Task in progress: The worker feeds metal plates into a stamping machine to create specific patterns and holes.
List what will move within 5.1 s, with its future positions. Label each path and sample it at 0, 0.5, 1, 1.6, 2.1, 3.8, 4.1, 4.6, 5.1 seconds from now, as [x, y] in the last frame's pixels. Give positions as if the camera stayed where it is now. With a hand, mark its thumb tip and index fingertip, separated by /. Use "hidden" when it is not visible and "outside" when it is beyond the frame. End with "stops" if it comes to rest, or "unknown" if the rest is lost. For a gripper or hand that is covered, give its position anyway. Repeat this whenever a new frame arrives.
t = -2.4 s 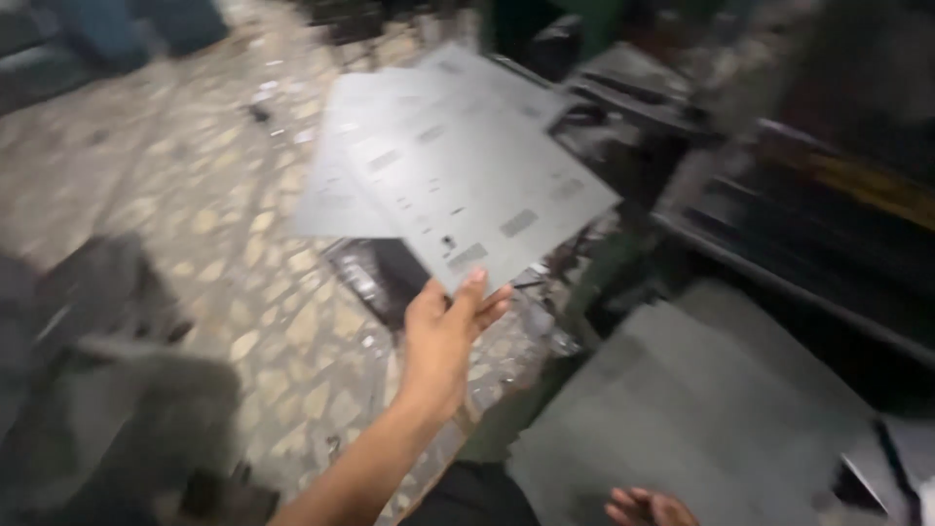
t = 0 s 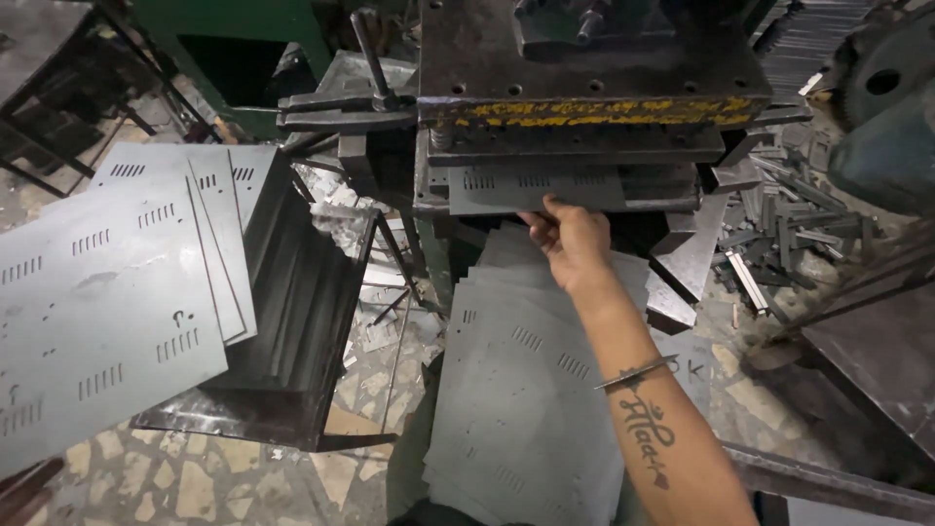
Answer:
slotted gray metal plate: [535, 187] [530, 198] [538, 402] [538, 402] [538, 402] hidden hidden hidden hidden
slotted gray metal plate: hidden hidden [347, 372] [584, 187] [541, 184] [530, 411] stops
slotted gray metal plate: hidden [97, 290] [97, 290] [97, 290] [97, 290] [454, 345] [568, 238] [578, 183] [534, 186]
right hand: [550, 198]/[548, 204] [544, 200]/[542, 204] [535, 489]/[515, 478] [609, 198]/[607, 209] [570, 193]/[569, 206] [530, 504]/[526, 459] [593, 291]/[584, 303] [589, 188]/[590, 198] [548, 199]/[550, 207]

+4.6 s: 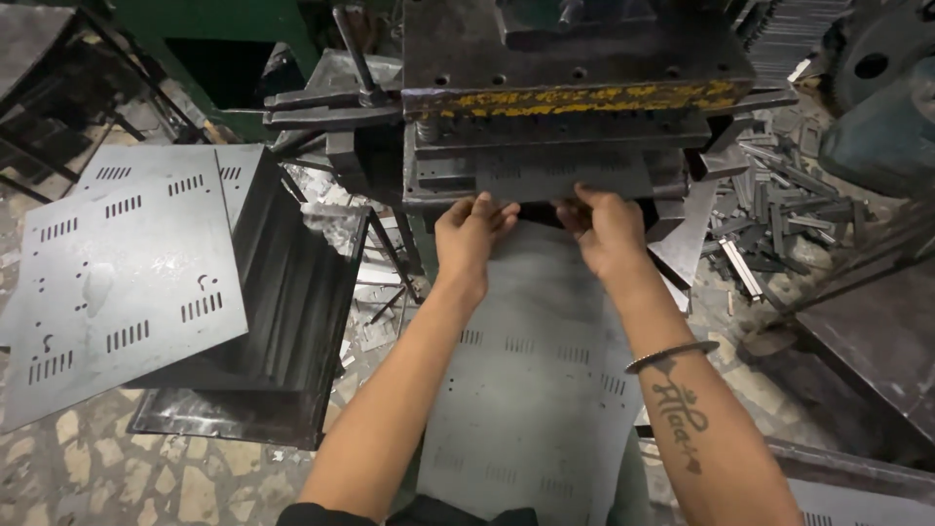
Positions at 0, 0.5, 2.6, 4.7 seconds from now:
slotted gray metal plate: [562, 175] [520, 180] [543, 338] hidden
slotted gray metal plate: [124, 278] [124, 278] [346, 328] [517, 193]
left hand: [479, 195]/[481, 200] [420, 232]/[440, 238] [163, 427]/[213, 393] outside/[12, 430]
right hand: [576, 180]/[577, 190] [536, 192]/[538, 200] [503, 469]/[490, 454] [546, 199]/[543, 196]

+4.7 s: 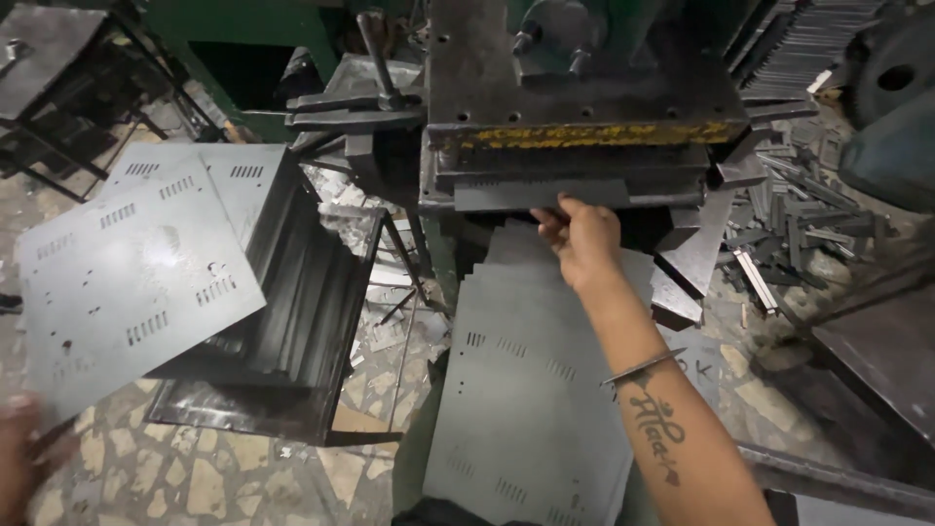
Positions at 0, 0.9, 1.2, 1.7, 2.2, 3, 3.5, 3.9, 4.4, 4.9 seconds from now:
slotted gray metal plate: [541, 193] [514, 413] [514, 413] [514, 413] [514, 413] [514, 413] [514, 413] hidden hidden hidden
slotted gray metal plate: [134, 278] [563, 267] [580, 191] [554, 189] [536, 193] [519, 196] [527, 255] [509, 437] stops
slotted gray metal plate: [241, 190] [241, 190] [241, 190] [241, 190] [241, 190] [138, 308] [165, 340] [545, 292] [561, 187] [547, 193]
left hand: [35, 406]/[48, 410] [466, 332]/[486, 324] [505, 218]/[513, 221] [476, 211]/[487, 214] [189, 140]/[208, 146] [66, 388]/[58, 419] [111, 457]/[109, 470] [470, 331]/[474, 312] [484, 207]/[496, 213] [454, 221]/[471, 234]
right hand: [567, 200]/[564, 198] [596, 364]/[579, 370] [611, 210]/[608, 216] [583, 201]/[584, 206] [567, 206]/[562, 205] [562, 202]/[558, 200] [571, 359]/[541, 376] [580, 394]/[557, 396] [586, 196]/[588, 202] [568, 202]/[572, 212]

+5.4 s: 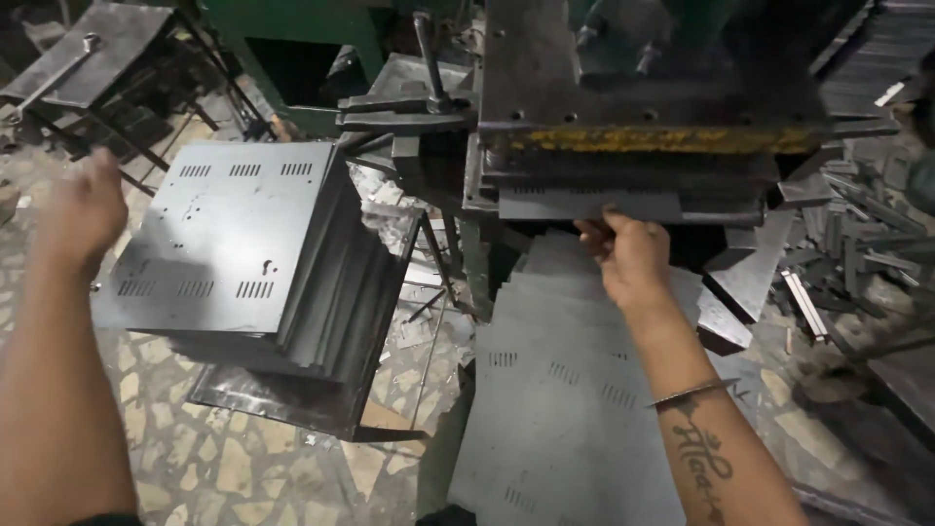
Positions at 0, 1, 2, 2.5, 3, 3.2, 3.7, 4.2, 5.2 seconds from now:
slotted gray metal plate: [587, 203] [580, 445] stops
slotted gray metal plate: [216, 234] [176, 286] [278, 292] [561, 297] [617, 238] [637, 203] [633, 199] [614, 204] [664, 266]
slotted gray metal plate: hidden hidden [215, 280] [215, 280] [215, 280] [215, 280] [215, 280] [215, 280] [187, 301]
left hand: [104, 157]/[112, 204] [50, 374]/[57, 396] [134, 371]/[154, 367] [469, 371]/[471, 363] [535, 277]/[525, 272] [558, 223]/[558, 221] [543, 212]/[547, 213] [510, 297]/[523, 299] [146, 421]/[115, 383]

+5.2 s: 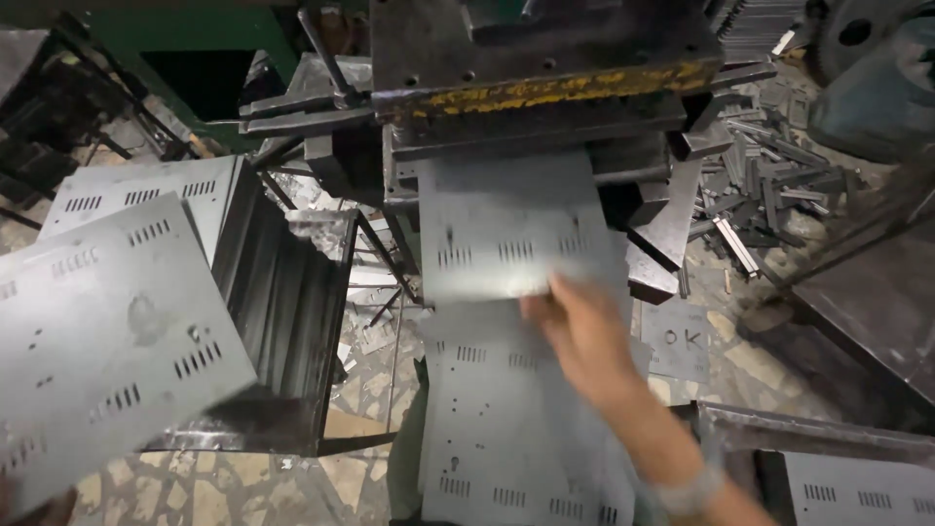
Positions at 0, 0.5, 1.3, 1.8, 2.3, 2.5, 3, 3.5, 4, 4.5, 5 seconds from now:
slotted gray metal plate: [511, 226] [492, 415] [492, 415] [492, 415] [492, 415] [492, 415] [492, 415] hidden hidden hidden hidden
slotted gray metal plate: [102, 343] [531, 282] [551, 167] [519, 175] [514, 175] [514, 180] [500, 171] [493, 416] stops
slotted gray metal plate: [139, 190] [139, 190] [139, 190] [139, 190] [139, 190] [139, 190] [139, 190] [135, 263] [79, 366] [511, 258] [549, 168]
left hand: [72, 481]/[26, 446] [440, 361]/[448, 340] [486, 195]/[496, 202] [446, 202]/[453, 212] [444, 205]/[449, 217] [447, 203]/[452, 216] [523, 228]/[528, 229] [18, 251]/outside outside [429, 302]/[440, 291] [473, 203]/[487, 207]
right hand: [558, 282]/[536, 289] [559, 400]/[543, 391] [611, 174]/[608, 181] [580, 183]/[588, 187] [575, 181]/[584, 189] [574, 180]/[583, 188] [514, 173]/[503, 190] [567, 411]/[541, 428] [540, 428]/[516, 442] [553, 358]/[536, 350] [570, 177]/[566, 184]

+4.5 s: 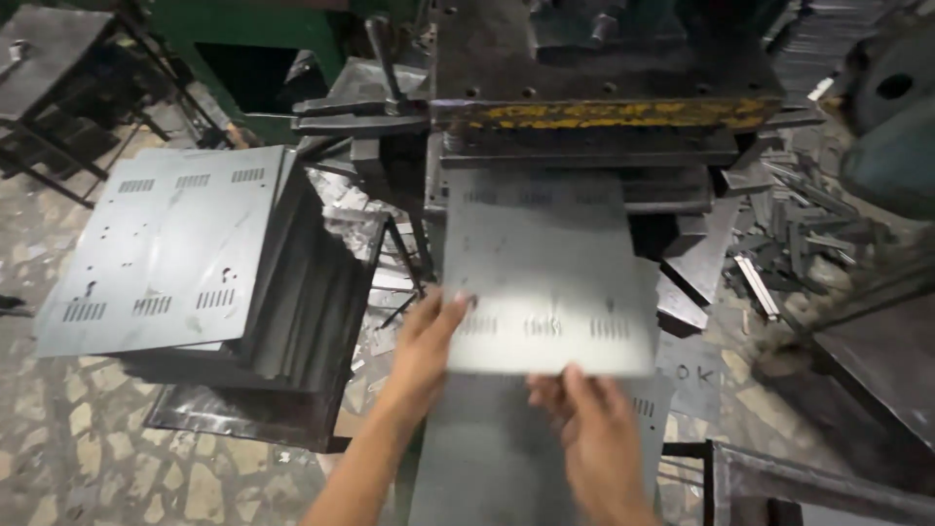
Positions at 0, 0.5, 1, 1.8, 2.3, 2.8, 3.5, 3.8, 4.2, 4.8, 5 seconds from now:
slotted gray metal plate: [544, 270] [590, 184] [554, 189] [554, 198] [561, 210] [533, 437] stops
slotted gray metal plate: [172, 248] [172, 248] [172, 248] [176, 246] [144, 292] [483, 324] [603, 183] [568, 186] [556, 189] stops
slotted gray metal plate: hidden hidden hidden hidden [186, 242] [186, 242] [186, 242] [186, 242] [186, 242] [190, 241] [186, 266]
left hand: [459, 305]/[469, 296] [511, 212]/[523, 217] [475, 209]/[487, 218] [57, 203]/[69, 210] [70, 444]/[72, 358] [387, 359]/[400, 359] [526, 202]/[532, 212] [491, 201]/[495, 207] [462, 238]/[464, 247] [128, 225]/[102, 253] [150, 274]/[79, 275]
right hand: [577, 375]/[559, 365] [607, 195]/[602, 202] [574, 201]/[572, 207] [574, 205]/[570, 210] [583, 244]/[567, 248] [566, 497]/[558, 451] [616, 193]/[619, 200] [580, 198]/[579, 205] stops

